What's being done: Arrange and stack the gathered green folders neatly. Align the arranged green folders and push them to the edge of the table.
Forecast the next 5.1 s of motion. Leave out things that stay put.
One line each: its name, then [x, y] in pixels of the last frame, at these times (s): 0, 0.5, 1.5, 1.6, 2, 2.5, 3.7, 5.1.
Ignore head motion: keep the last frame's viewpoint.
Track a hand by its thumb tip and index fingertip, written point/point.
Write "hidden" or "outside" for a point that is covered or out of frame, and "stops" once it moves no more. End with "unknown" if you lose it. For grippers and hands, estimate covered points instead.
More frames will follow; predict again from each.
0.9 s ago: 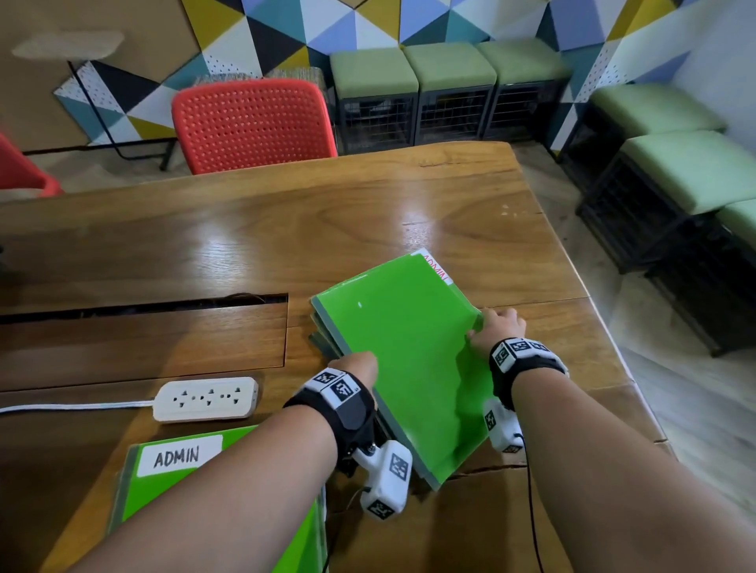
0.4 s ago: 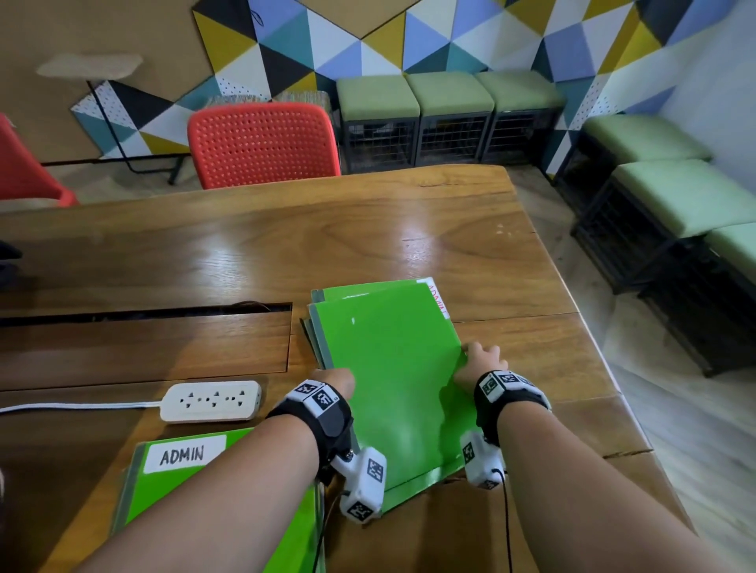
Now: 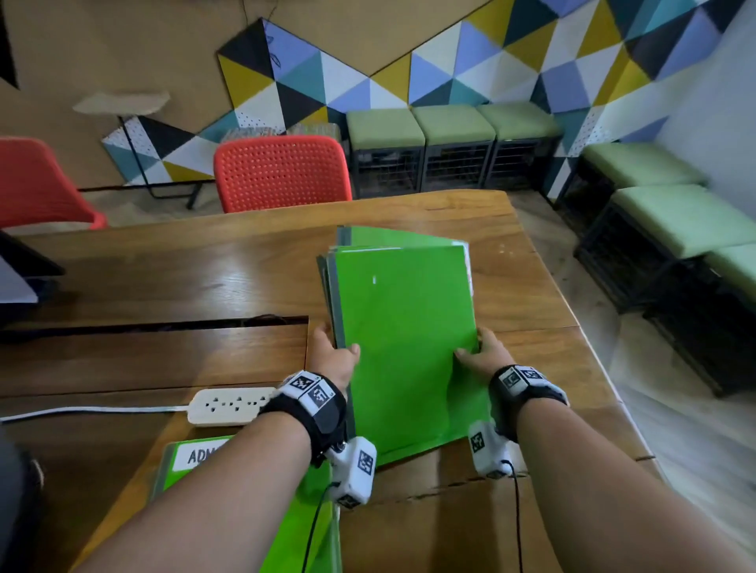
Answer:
stack of green folders: [404, 343] [391, 330] [272, 539] [260, 556] outside outside [256, 535] [229, 568]
left hand: [353, 353]/[322, 326] [334, 350]/[309, 311] [215, 530]/[170, 530] [189, 559]/[154, 548] outside/[157, 559] outside [179, 544]/[146, 461] [21, 462]/[92, 435]
right hand: [455, 351]/[475, 329] [457, 346]/[461, 310] [338, 506]/[343, 506] [325, 526]/[335, 532] [318, 565]/[337, 560] [326, 571]/[336, 555] [338, 505]/[379, 402] [375, 398]/[352, 405]

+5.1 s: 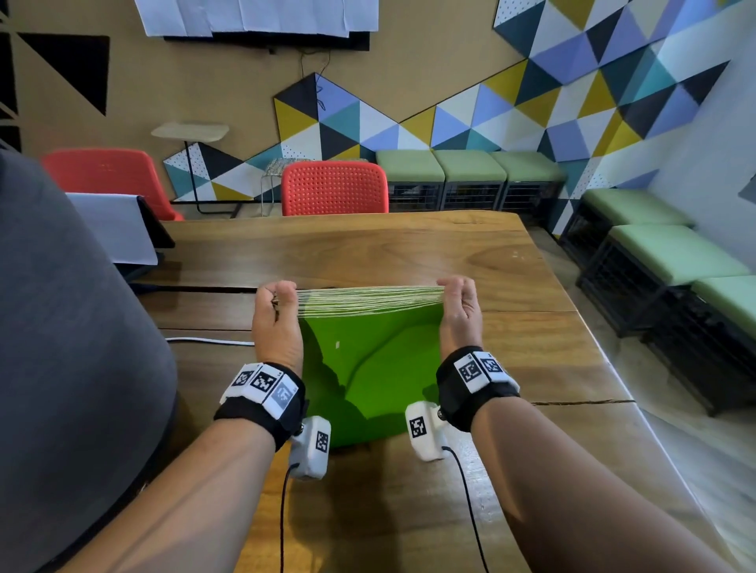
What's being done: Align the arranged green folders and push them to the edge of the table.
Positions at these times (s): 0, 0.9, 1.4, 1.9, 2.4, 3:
stack of green folders: [370, 364] [365, 352] [428, 345] [521, 339] [534, 343] [537, 341]
left hand: [286, 278]/[294, 289] [324, 405]/[309, 413] [395, 376]/[362, 366] [495, 359]/[456, 353] [512, 363]/[480, 365] [513, 361]/[498, 365]
right hand: [454, 278]/[439, 284] [427, 389]/[435, 369] [495, 369]/[502, 358] [583, 362]/[587, 353] [588, 364]/[590, 361] [593, 371]/[595, 363]

